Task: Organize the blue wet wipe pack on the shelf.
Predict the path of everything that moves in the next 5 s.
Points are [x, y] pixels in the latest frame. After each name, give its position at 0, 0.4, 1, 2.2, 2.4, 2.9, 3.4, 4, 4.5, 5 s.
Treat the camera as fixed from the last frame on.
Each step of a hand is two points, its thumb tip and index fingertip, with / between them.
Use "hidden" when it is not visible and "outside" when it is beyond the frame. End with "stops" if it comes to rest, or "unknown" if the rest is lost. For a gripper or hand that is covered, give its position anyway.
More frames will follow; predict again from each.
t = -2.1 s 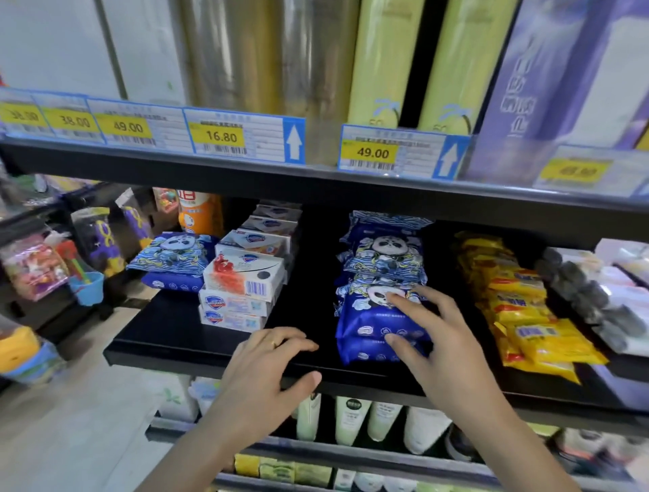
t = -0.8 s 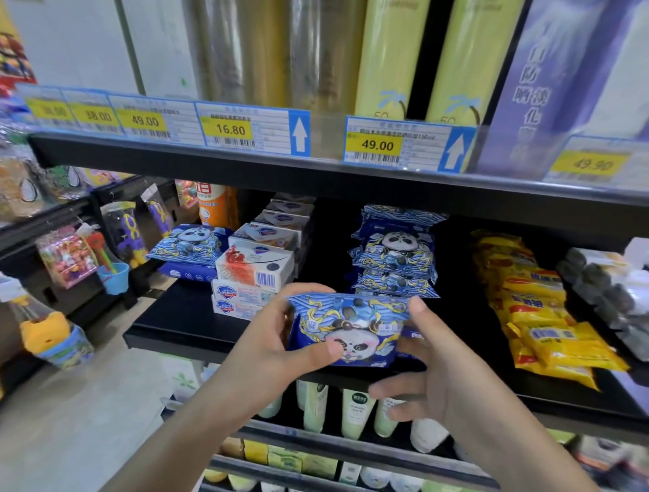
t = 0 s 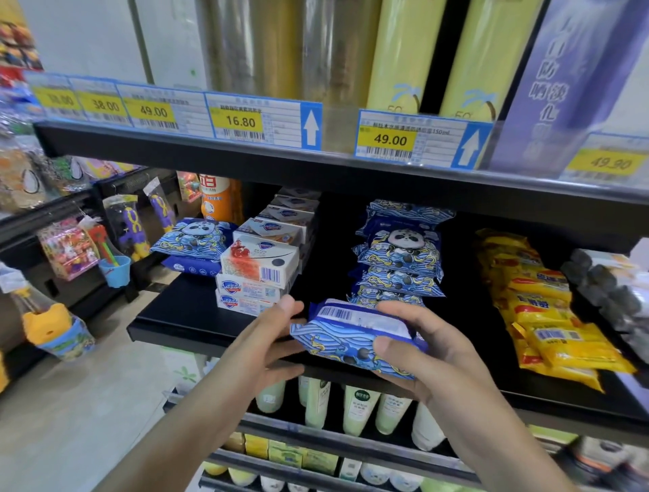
blue panda wet wipe pack: [359, 336] [349, 343] [353, 334] [348, 346] [350, 345] [332, 353] [190, 302] [194, 212] [211, 215] [203, 216]
left hand: [292, 303]/[309, 299] [342, 325]/[349, 334] [346, 350]/[343, 317] [329, 384]/[331, 309] [325, 394]/[320, 299] [335, 397]/[335, 295] [187, 340]/[192, 265] [189, 231]/[197, 180] [200, 229]/[217, 192] [200, 268]/[207, 236]
right hand: [379, 351]/[377, 309] [363, 381]/[364, 321] [385, 340]/[409, 275] [363, 353]/[362, 324] [369, 361]/[370, 311] [335, 391]/[348, 311] [279, 389]/[292, 322] [260, 389]/[277, 322] [257, 384]/[275, 324] [293, 365]/[292, 337]

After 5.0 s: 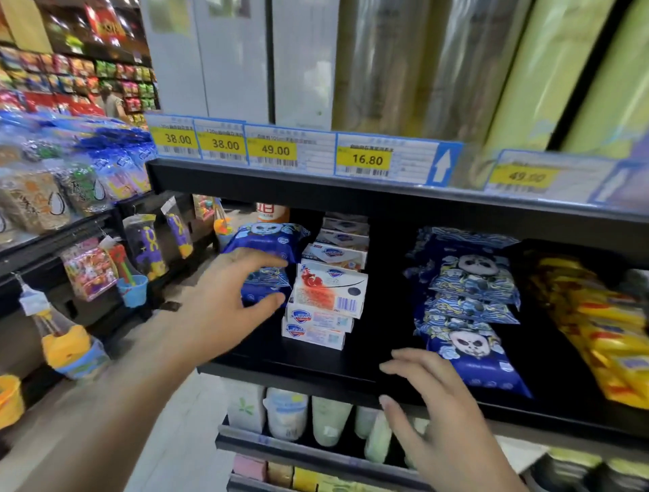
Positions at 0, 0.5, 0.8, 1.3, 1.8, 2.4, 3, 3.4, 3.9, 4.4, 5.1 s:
blue panda wet wipe pack: [474, 356] [461, 354] [460, 357] [457, 370] [462, 370] [472, 379] [463, 387] [459, 388] [457, 378] [460, 388] [457, 384]
left hand: [279, 299]/[285, 266] [411, 402]/[416, 373] [415, 381]/[414, 362] [450, 367]/[459, 352] [458, 386]/[462, 344] [471, 417]/[454, 342] [473, 372]/[459, 377] [459, 394]/[445, 367] [465, 413]/[444, 351] [459, 425]/[454, 351] [446, 378]/[433, 370]
right hand: [385, 402]/[380, 372] [474, 395]/[477, 338] [480, 390]/[480, 351] [492, 423]/[512, 352] [582, 356]/[506, 350] [511, 392]/[495, 362] [496, 432]/[499, 352] [500, 448]/[542, 327] [562, 353]/[491, 357] [499, 391]/[472, 372] [496, 420]/[488, 350]

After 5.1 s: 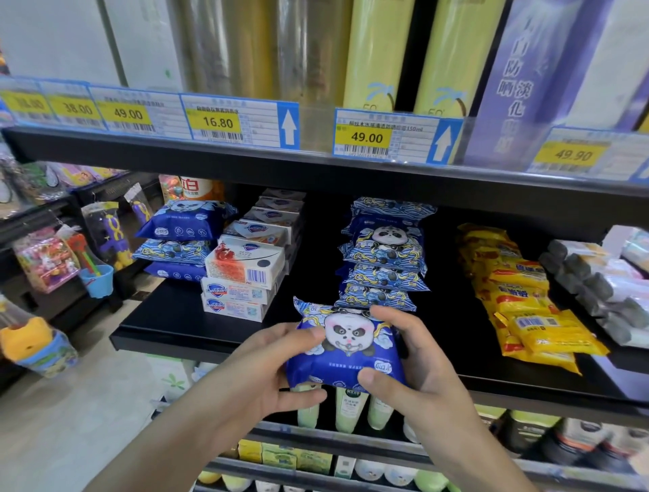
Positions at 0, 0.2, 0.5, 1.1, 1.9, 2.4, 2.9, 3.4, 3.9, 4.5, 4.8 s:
blue panda wet wipe pack: [345, 344] [340, 346] [330, 347] [201, 305] [190, 197] [188, 197] stops
blue panda wet wipe pack: [386, 246] [386, 246] [386, 246] [386, 246] [386, 246] [386, 246] [386, 246] [384, 245] [379, 272] [344, 321] [347, 322]
left hand: [325, 337]/[331, 333] [324, 352]/[322, 334] [320, 359]/[299, 295] [200, 351]/[195, 265] [182, 213]/[178, 188] [181, 212]/[185, 180] [245, 317]/[253, 276] [338, 354]/[341, 329] [335, 293]/[332, 281] [345, 317]/[333, 298] [346, 335]/[337, 291]
right hand: [356, 370]/[370, 310] [354, 368]/[381, 293] [355, 353]/[366, 304] [313, 319]/[321, 297] [307, 345]/[313, 321] [309, 348]/[312, 325] [369, 315]/[375, 296] [390, 267]/[394, 228] [391, 303]/[393, 261] [383, 335]/[407, 284] [401, 293]/[376, 305]

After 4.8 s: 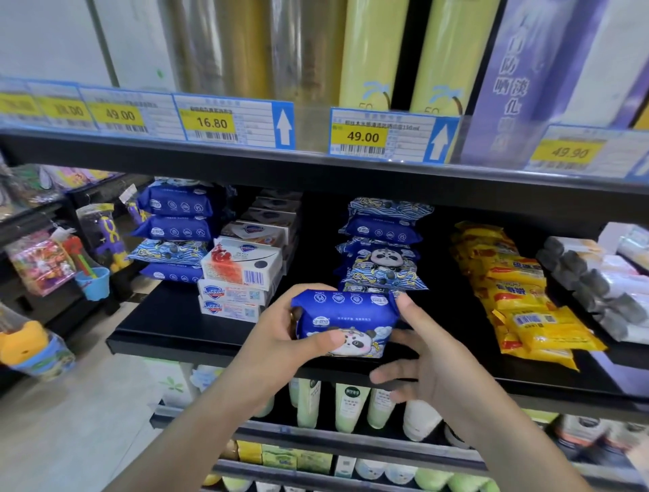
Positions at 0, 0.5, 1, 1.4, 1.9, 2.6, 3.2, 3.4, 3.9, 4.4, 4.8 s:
blue panda wet wipe pack: [346, 323] [353, 325] [357, 319] [355, 331] [352, 325] [360, 323] [360, 321] [356, 325] [354, 332] [329, 347] [220, 347]
left hand: [345, 335]/[335, 291] [348, 350]/[345, 296] [320, 287]/[331, 297] [344, 318]/[342, 321] [345, 328]/[331, 301] [345, 346]/[341, 303] [317, 288]/[328, 301] [343, 300]/[352, 318] [351, 335]/[329, 303] [332, 390]/[331, 303] [212, 384]/[228, 294]
right hand: [399, 293]/[374, 305] [370, 311]/[362, 310] [369, 330]/[388, 297] [359, 364]/[375, 297] [396, 309]/[414, 270] [379, 299]/[364, 309] [379, 324]/[382, 296] [379, 339]/[381, 298] [382, 330]/[392, 286] [337, 340]/[349, 304] [344, 321]/[345, 312]

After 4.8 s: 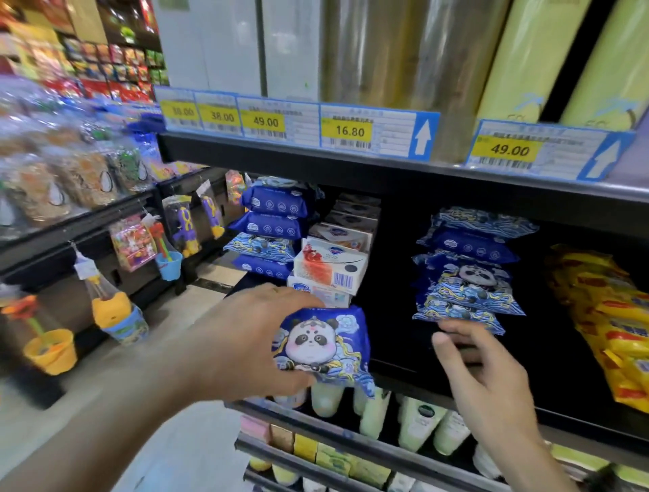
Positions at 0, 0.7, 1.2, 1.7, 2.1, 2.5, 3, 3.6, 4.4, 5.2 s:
blue panda wet wipe pack: [320, 345] [249, 285] stops
blue panda wet wipe pack: [473, 284] [473, 284] [473, 284] [473, 284] [471, 283] [465, 310] [439, 337] [464, 349] [454, 350] [447, 348]
left hand: [314, 380]/[328, 294] [240, 301]/[259, 254] [250, 296]/[264, 257] [356, 356]/[372, 327] [397, 364]/[405, 345] [422, 305]/[405, 302] [434, 336]/[421, 314] [447, 369]/[442, 322] [430, 313]/[421, 323] [434, 348]/[417, 322]
right hand: [442, 337]/[440, 328] [427, 371]/[424, 352] [427, 371]/[421, 354] [484, 327]/[505, 290] [481, 308]/[489, 275] [478, 346]/[487, 300] [484, 374]/[520, 303] [513, 308]/[466, 328] [470, 380]/[481, 326] [518, 345]/[504, 302]

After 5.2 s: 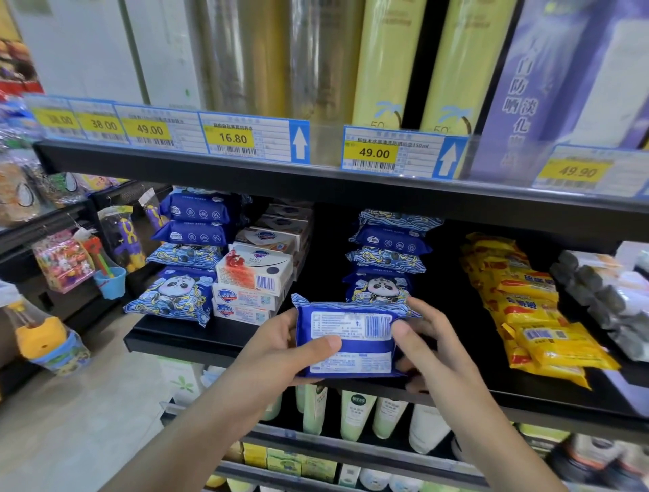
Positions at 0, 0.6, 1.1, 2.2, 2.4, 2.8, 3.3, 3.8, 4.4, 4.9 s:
blue panda wet wipe pack: [350, 338] [357, 343] [348, 348] [176, 314] [144, 287] [171, 272] stops
blue panda wet wipe pack: [379, 290] [379, 290] [379, 290] [379, 290] [379, 290] [379, 290] [379, 290] [379, 290] [384, 302] [368, 337]
left hand: [340, 339]/[333, 316] [340, 366]/[340, 323] [332, 387]/[330, 311] [174, 359]/[186, 279] [138, 325]/[147, 256] [170, 289]/[182, 236] [173, 289]/[180, 238] [183, 307]/[186, 261] [315, 353]/[314, 328] [365, 342]/[353, 322]
right hand: [402, 327]/[402, 290] [385, 304]/[353, 327] [364, 349]/[362, 322] [367, 329]/[374, 309] [360, 336]/[368, 316] [367, 336]/[373, 314] [364, 339]/[365, 318] [382, 323]/[392, 297] [386, 329]/[391, 293] [372, 376]/[392, 307]

